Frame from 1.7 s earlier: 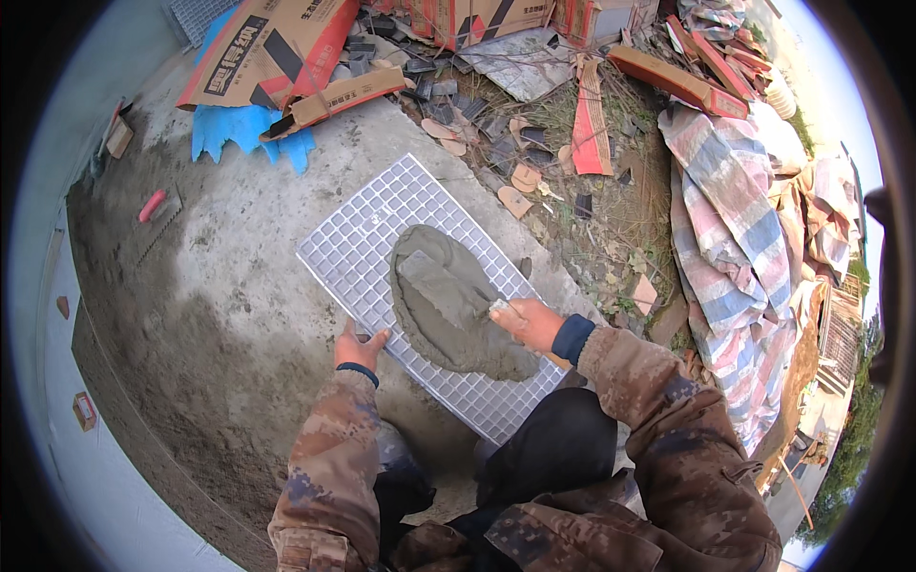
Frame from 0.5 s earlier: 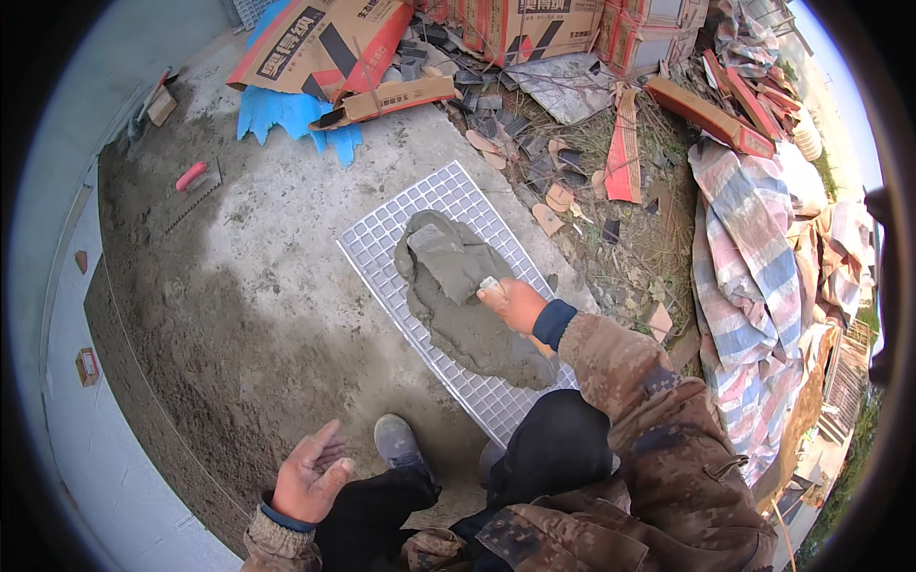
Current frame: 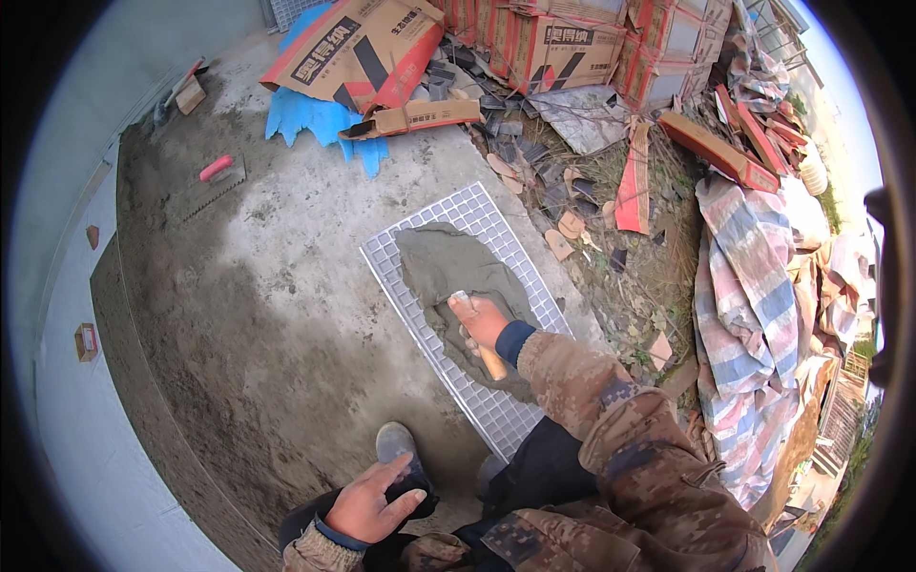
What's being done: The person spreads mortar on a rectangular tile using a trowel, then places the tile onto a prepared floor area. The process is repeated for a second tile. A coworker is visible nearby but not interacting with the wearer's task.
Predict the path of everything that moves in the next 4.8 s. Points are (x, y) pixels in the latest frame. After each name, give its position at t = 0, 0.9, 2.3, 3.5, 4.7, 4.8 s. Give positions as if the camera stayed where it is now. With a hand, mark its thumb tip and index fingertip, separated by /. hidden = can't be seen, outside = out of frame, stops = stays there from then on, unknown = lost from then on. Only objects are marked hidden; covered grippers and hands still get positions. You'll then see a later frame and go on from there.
wooden-handled flat trowel: (458, 300) (479, 261) (501, 244) (453, 271) (472, 317) (467, 331)
right hand: (453, 300)/(462, 320) (481, 283)/(497, 285) (504, 257)/(517, 262) (457, 285)/(471, 297) (486, 333)/(500, 338) (482, 343)/(497, 341)

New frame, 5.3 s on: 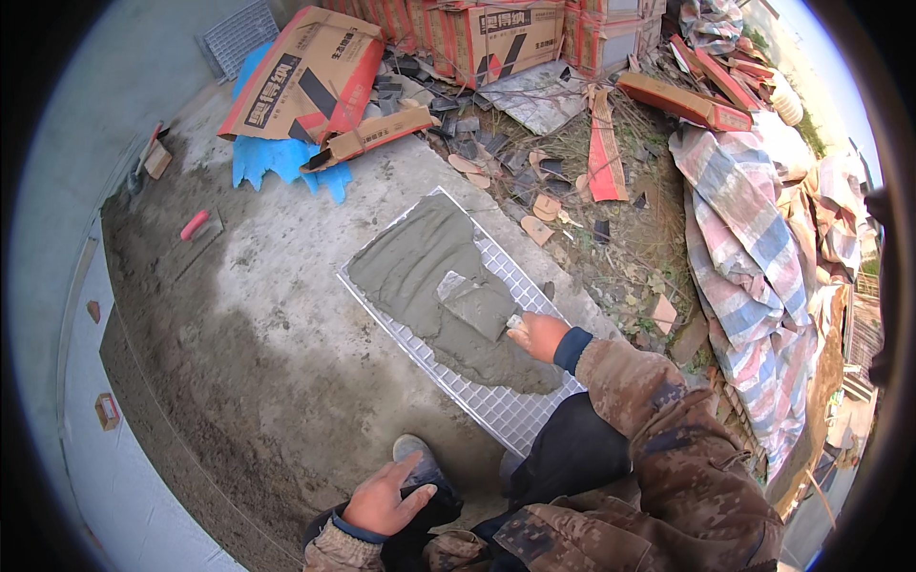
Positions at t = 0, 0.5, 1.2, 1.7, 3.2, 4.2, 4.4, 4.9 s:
wooden-handled flat trowel: (497, 317) (498, 333) (481, 339) (504, 274) (543, 369) (588, 411) (552, 442) (506, 385)
left hand: (432, 491)/(415, 455) (432, 488)/(416, 453) (430, 492)/(413, 456) (430, 491)/(414, 455) (428, 435)/(418, 412) (385, 338)/(381, 348) stops
right hand: (515, 330)/(530, 322) (516, 345)/(532, 341) (499, 357)/(516, 347) (513, 295)/(529, 294) (562, 384)/(576, 378) (589, 438)/(601, 440) (568, 456)/(575, 459) (515, 412)/(526, 413)

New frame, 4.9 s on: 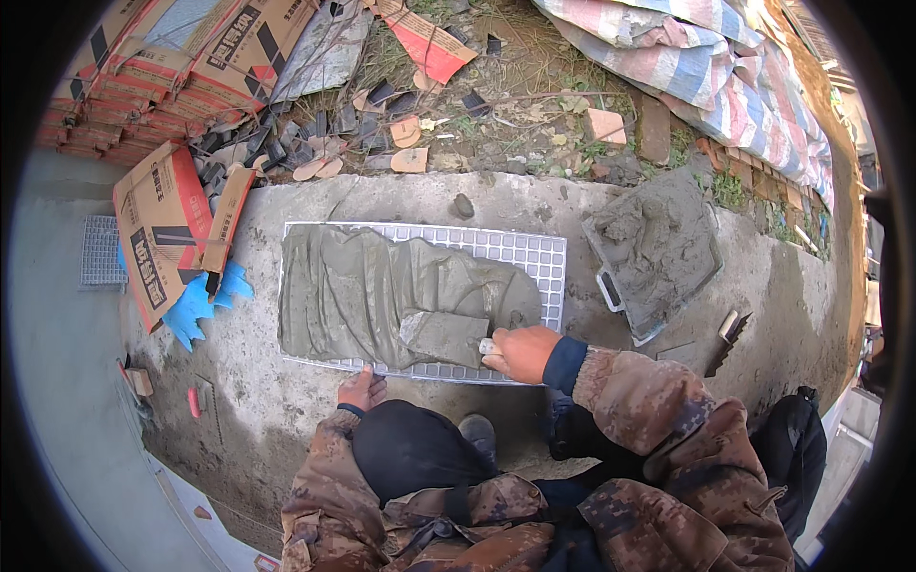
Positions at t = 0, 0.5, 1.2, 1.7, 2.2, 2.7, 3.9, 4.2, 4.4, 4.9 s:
wooden-handled flat trowel: (469, 342) (560, 356) (591, 309) (531, 285) (591, 290) (628, 314) (403, 363) (435, 360) (468, 348) (409, 313)
right hand: (495, 361)/(512, 350) (586, 372)/(598, 357) (613, 340)/(629, 328) (555, 319)/(568, 309) (607, 318)/(623, 310) (636, 334)/(649, 331) (422, 372)/(441, 364) (457, 369)/(473, 356) (494, 361)/(508, 345) (448, 320)/(452, 312)

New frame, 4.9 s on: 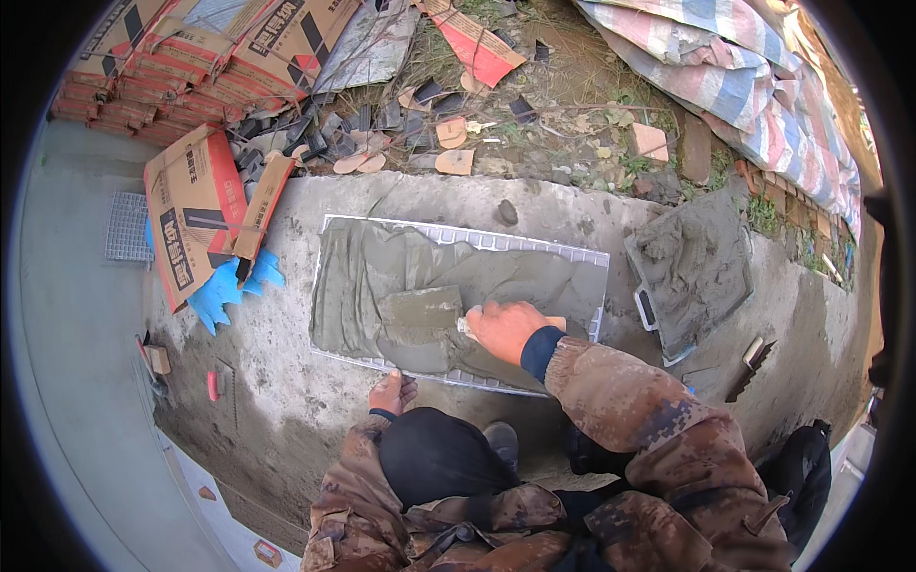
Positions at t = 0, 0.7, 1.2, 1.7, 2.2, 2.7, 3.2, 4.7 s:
wooden-handled flat trowel: (448, 317) (554, 285) (625, 298) (633, 324) (627, 375) (547, 358) (501, 340) (543, 310)
right hand: (488, 327)/(492, 320) (573, 305)/(591, 297) (642, 319)/(657, 310) (649, 343)/(659, 338) (647, 390)/(660, 377) (569, 373)/(580, 370) (540, 345)/(545, 335) (566, 321)/(582, 311)

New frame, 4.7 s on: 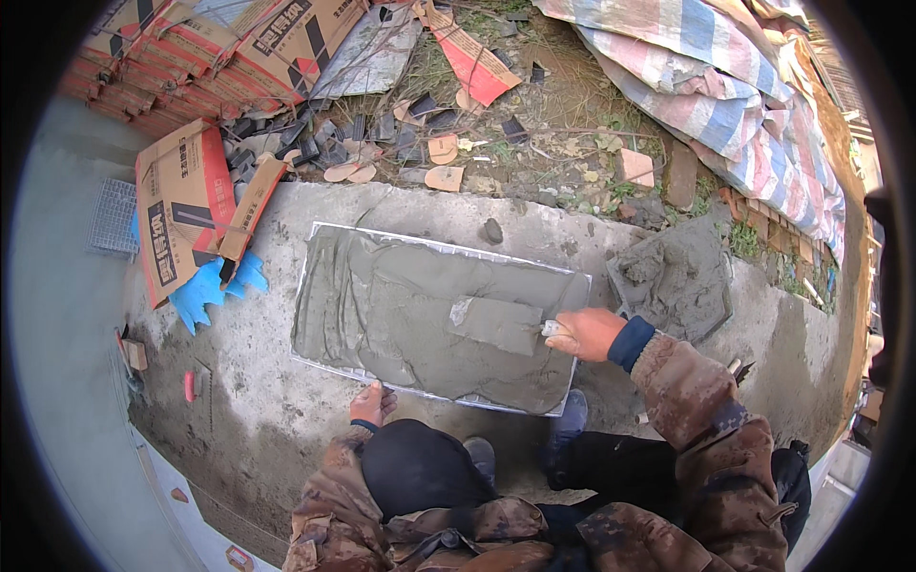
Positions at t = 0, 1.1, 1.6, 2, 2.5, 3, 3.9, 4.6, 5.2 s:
wooden-handled flat trowel: (525, 327) (617, 322) (629, 314) (637, 339) (638, 405) (675, 332) (657, 340) stops
left hand: (373, 381)/(383, 386) (361, 379)/(371, 385) (359, 379)/(369, 384) (358, 379)/(369, 385) (358, 380)/(368, 385) (371, 381)/(380, 386) (438, 483)/(422, 465) (463, 538)/(451, 530) outside
right hand: (548, 339)/(563, 330) (633, 343)/(646, 335) (642, 330)/(651, 337) (651, 359)/(657, 366) (655, 422)/(666, 417) (677, 358)/(678, 365) (668, 480)/(677, 461) (633, 531)/(633, 522) (678, 566)/(671, 565)

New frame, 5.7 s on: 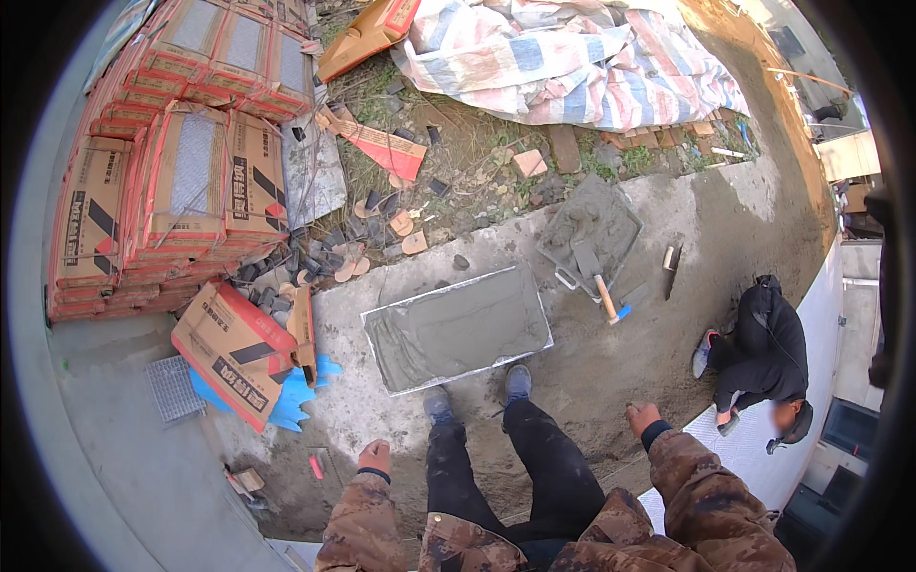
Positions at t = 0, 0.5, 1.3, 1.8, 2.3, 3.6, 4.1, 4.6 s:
rectangular tile with mortar on its back: (457, 329) (457, 329) (459, 329) (462, 328) (482, 362) (478, 339) (477, 341) (486, 350)
left hand: (383, 440)/(382, 440) (362, 378)/(360, 382) (358, 365)/(358, 370) (350, 364)/(354, 373) (354, 410)/(360, 424) (363, 367)/(375, 375) (359, 366)/(372, 374) (347, 364)/(361, 372)
right hand: (628, 411)/(627, 414) (565, 347)/(564, 341) (550, 357)/(552, 352) (552, 356)/(553, 354) (584, 363)/(581, 368) (577, 298)/(571, 298) (585, 296)/(575, 296) (607, 305)/(587, 307)

